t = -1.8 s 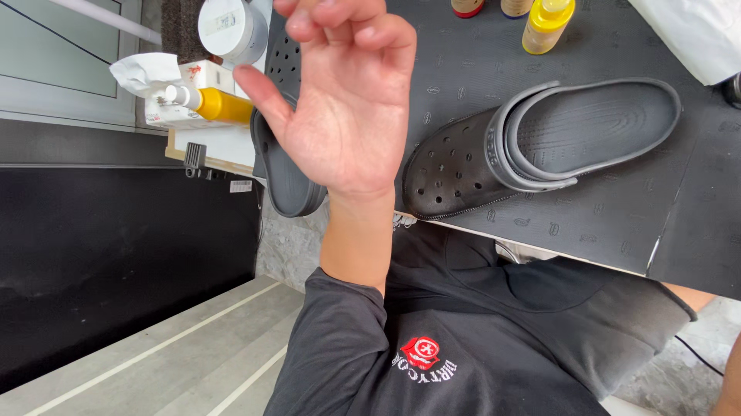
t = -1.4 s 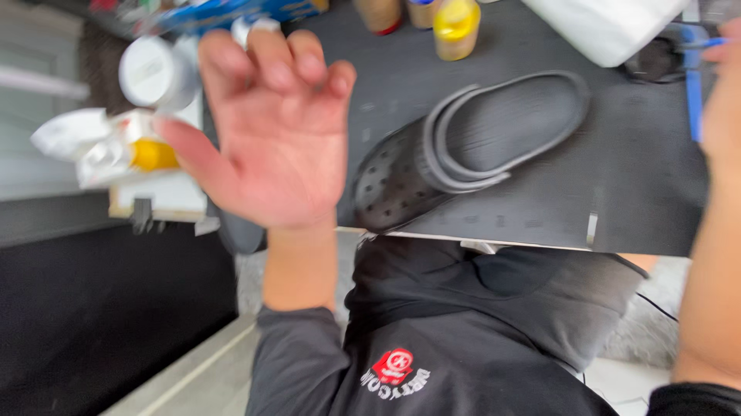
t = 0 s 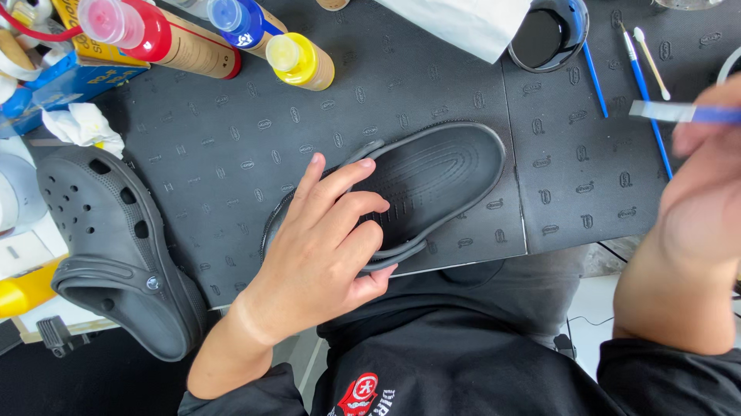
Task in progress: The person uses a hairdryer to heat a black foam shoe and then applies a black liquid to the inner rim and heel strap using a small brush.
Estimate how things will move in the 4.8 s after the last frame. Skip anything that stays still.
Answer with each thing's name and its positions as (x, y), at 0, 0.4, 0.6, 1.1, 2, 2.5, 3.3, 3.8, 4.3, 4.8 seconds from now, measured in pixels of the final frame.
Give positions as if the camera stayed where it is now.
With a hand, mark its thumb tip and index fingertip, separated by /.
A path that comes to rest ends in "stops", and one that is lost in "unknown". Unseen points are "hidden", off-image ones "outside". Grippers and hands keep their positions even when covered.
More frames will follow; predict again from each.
black foam clog: (388, 202) (384, 191) (386, 191) (389, 188) (394, 195) (385, 189) (384, 183) stops
blue-handled flat paintbrush: (700, 113) (612, 239) (605, 241) (598, 238) (548, 260) (526, 248) (534, 249) (528, 251) (540, 237) (548, 221)
left hand: (381, 270)/(362, 252) (381, 266)/(364, 244) (381, 264)/(359, 242) (386, 265)/(357, 242) (391, 270)/(360, 245) (382, 272)/(362, 243) (379, 266)/(359, 238) (379, 265)/(358, 239) (374, 255)/(357, 238) (374, 258)/(356, 238)
right hand: outside (631, 234)/(611, 222) (616, 237)/(598, 226) (622, 240)/(605, 229) (540, 261)/(529, 243) (523, 250)/(506, 235) (538, 251)/(532, 232) (524, 254)/(523, 235) (535, 234)/(534, 223) (555, 220)/(555, 212)

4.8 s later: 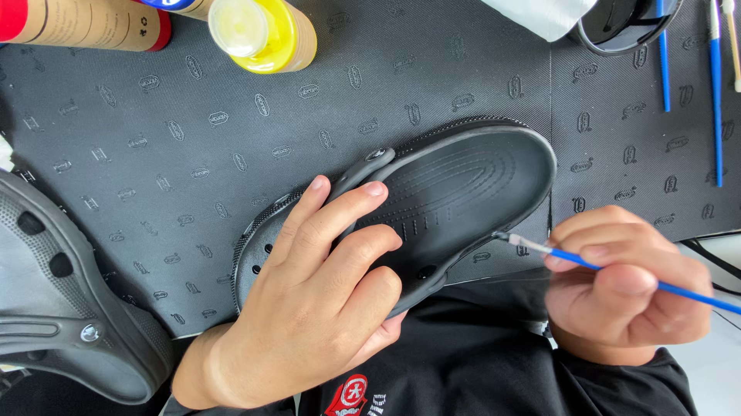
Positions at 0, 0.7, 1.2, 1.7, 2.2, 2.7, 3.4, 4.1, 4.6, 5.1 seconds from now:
blue-handled flat paintbrush: (619, 274) (627, 299) (632, 322) (647, 304) (663, 281) (650, 297) (662, 288) (661, 286) (590, 347) (571, 367)
right hand: (641, 287)/(620, 254) (652, 321)/(627, 273) (632, 332)/(612, 281) (635, 308)/(624, 264) (671, 292)/(653, 247) (650, 304)/(631, 261) (664, 291)/(630, 244) (666, 296)/(645, 251) (557, 330)/(585, 297) (554, 360)/(563, 318)

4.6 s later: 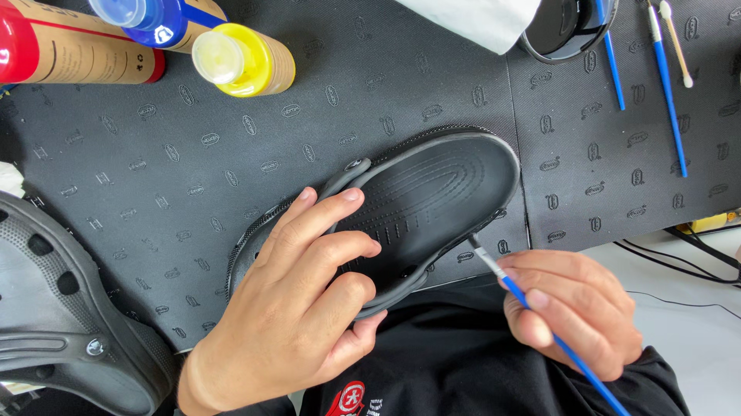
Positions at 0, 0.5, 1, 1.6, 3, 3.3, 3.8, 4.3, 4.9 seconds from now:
blue-handled flat paintbrush: (556, 337) (540, 358) (539, 354) (526, 356) (563, 323) (565, 304) (560, 311) (569, 302) (562, 307)
right hand: (523, 322)/(552, 291) (523, 351)/(533, 312) (520, 356)/(531, 311) (507, 352)/(515, 308) (545, 328)/(526, 290) (565, 312)/(543, 281) (547, 317)/(522, 285) (572, 309)/(550, 280) (558, 311)/(524, 280)

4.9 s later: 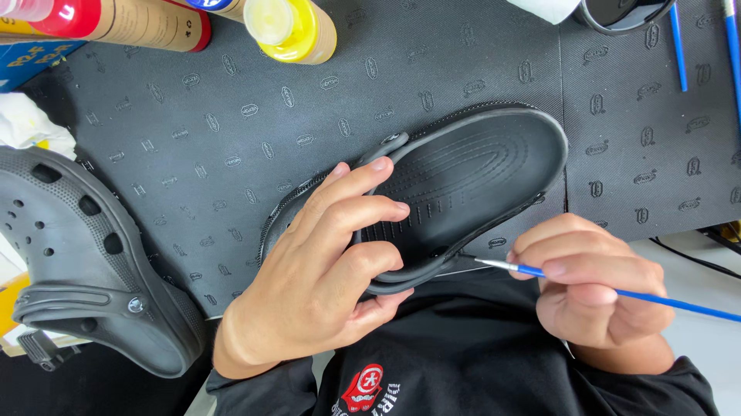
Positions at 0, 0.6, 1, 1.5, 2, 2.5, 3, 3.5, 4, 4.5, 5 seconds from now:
blue-handled flat paintbrush: (604, 289) (600, 299) (601, 300) (601, 291) (594, 302) (596, 298) (579, 303) (598, 289) (615, 286) (622, 306) (665, 294)
left hand: (407, 291)/(384, 264) (409, 297)/(389, 245) (409, 295)/(390, 229) (408, 297)/(379, 187) (413, 291)/(360, 165) (424, 266)/(380, 191) (417, 255)/(377, 190) (421, 256)/(379, 189) (419, 256)/(377, 187) (420, 265)/(380, 186) (414, 273)/(378, 188)
right hand: (599, 291)/(561, 260) (581, 304)/(551, 264) (593, 305)/(576, 270) (581, 288)/(554, 264) (578, 297)/(547, 273) (600, 290)/(571, 275) (568, 286)/(553, 278) (592, 277)/(574, 261) (619, 279)/(596, 260) (594, 274)/(581, 260) (633, 258)/(616, 235)

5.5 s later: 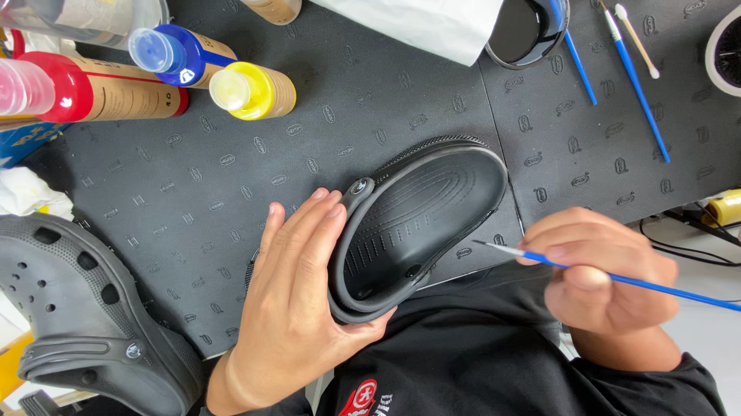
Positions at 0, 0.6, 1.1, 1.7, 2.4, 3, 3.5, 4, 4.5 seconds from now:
black foam clog: (377, 231) (381, 230) (380, 230) (380, 233) (379, 242) (385, 264) (379, 258) (379, 241) (379, 239)
blue-handled flat paintbrush: (610, 276) (618, 263) (623, 277) (644, 245) (711, 210) outside (732, 22) (650, 233) (647, 226)
left hand: (385, 303)/(337, 209) (389, 305)/(339, 206) (388, 303)/(338, 203) (386, 306)/(341, 204) (385, 309)/(344, 213) (374, 329)/(363, 232) (378, 333)/(357, 220) (379, 314)/(355, 208) (380, 313)/(356, 205)
right hand: (587, 261)/(567, 247) (585, 250)/(562, 232) (588, 262)/(560, 238) (629, 242)/(597, 212) (671, 204)/(620, 179) outside/(611, 13) (688, 23)/(653, 41) (663, 233)/(622, 220) (660, 223)/(617, 213)

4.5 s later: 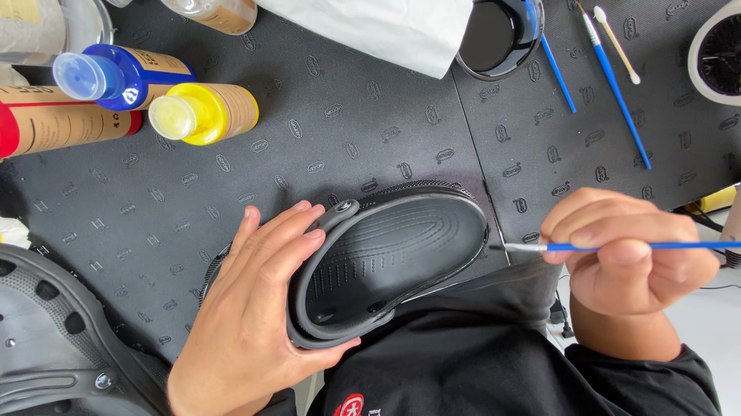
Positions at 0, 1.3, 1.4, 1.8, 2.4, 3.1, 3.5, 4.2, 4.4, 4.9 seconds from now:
black foam clog: (346, 263) (344, 265) (344, 266) (340, 267) (337, 271) (339, 272) (375, 330) (339, 310) (270, 316) (230, 322)
blue-handled flat paintbrush: (619, 246) (612, 226) (613, 212) (606, 181) (598, 170) (598, 171) (621, 231) (599, 239) (554, 209) (566, 316)
right hand: (631, 246)/(591, 230) (613, 220)/(580, 211) (615, 204)/(584, 198) (590, 185)/(556, 179) (578, 171)/(551, 170) (567, 178)/(551, 179) (594, 237)/(567, 252) (591, 220)/(552, 231) (562, 197)/(523, 217) (571, 323)/(535, 299)

